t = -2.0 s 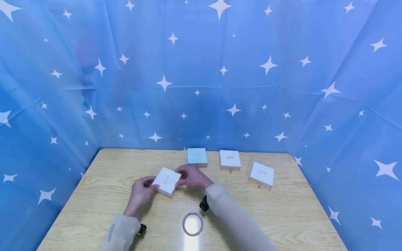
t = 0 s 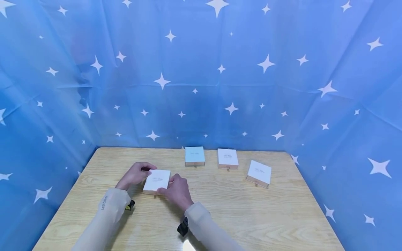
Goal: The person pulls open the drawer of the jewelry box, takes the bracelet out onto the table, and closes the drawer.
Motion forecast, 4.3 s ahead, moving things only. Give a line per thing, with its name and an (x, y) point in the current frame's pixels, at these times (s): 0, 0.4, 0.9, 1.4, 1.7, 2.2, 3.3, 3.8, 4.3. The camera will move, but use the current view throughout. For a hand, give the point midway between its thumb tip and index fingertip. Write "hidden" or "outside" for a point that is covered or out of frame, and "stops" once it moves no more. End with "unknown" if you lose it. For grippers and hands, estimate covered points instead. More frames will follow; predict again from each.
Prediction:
left hand: (158, 171) (162, 162) (174, 152) (185, 145) (188, 145) (192, 147) (194, 150) (192, 154) (191, 160)
right hand: (169, 187) (176, 175) (193, 162) (203, 156) (204, 156) stops

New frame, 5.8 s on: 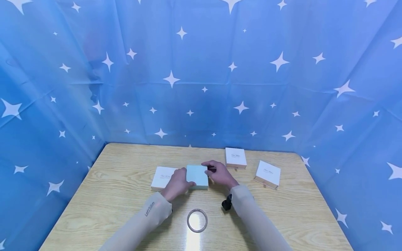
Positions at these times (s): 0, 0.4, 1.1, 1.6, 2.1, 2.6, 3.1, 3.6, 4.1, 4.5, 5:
left hand: (197, 181) (197, 174) (205, 174) stops
right hand: (208, 168) (209, 167) (216, 172) (213, 176) (213, 177) (215, 178) (222, 178) (225, 179) (228, 179) (230, 180) (232, 180)

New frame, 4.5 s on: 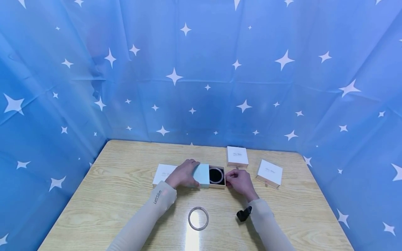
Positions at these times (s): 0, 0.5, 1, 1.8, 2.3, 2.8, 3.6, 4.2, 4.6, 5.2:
gray bangle bracelet: (215, 176) (215, 176) (215, 176) (215, 176) (216, 176) (215, 175) (215, 175) (215, 174) (216, 173) (222, 170)
right hand: (232, 178) (234, 179) (233, 175) (221, 175) (216, 176) (215, 175) (215, 176) (215, 176) (215, 174) (221, 170)

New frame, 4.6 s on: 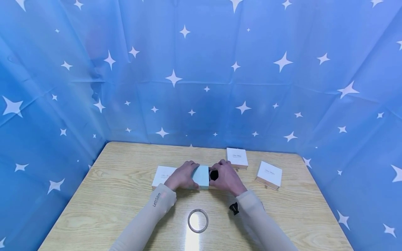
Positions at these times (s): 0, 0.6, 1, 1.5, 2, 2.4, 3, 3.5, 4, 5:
gray bangle bracelet: (215, 175) (221, 172) (224, 175) (223, 184) (221, 201) (221, 213) (220, 221) stops
right hand: (215, 176) (221, 172) (222, 175) (223, 184) (220, 196) (220, 214) (219, 224) (219, 224) (217, 219) (225, 177)

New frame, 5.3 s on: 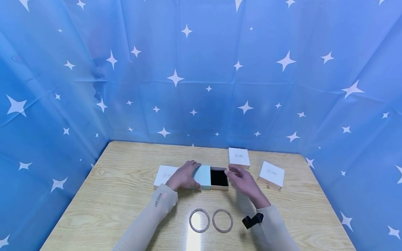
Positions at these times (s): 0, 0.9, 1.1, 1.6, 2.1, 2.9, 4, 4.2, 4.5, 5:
right hand: (233, 168) (234, 177) (234, 178) (233, 179) (229, 178) (221, 178) (216, 177) (216, 177) (216, 177) (216, 169)

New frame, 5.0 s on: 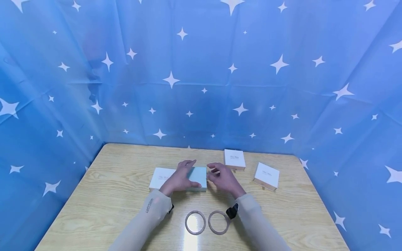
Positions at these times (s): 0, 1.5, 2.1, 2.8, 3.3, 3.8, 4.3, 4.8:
left hand: (204, 172) (195, 179) (196, 174) (196, 172) (194, 172) (199, 167) (213, 157) (226, 149)
right hand: (212, 171) (209, 172) (212, 177) (206, 187) (203, 187) (208, 181) (224, 166) (240, 159)

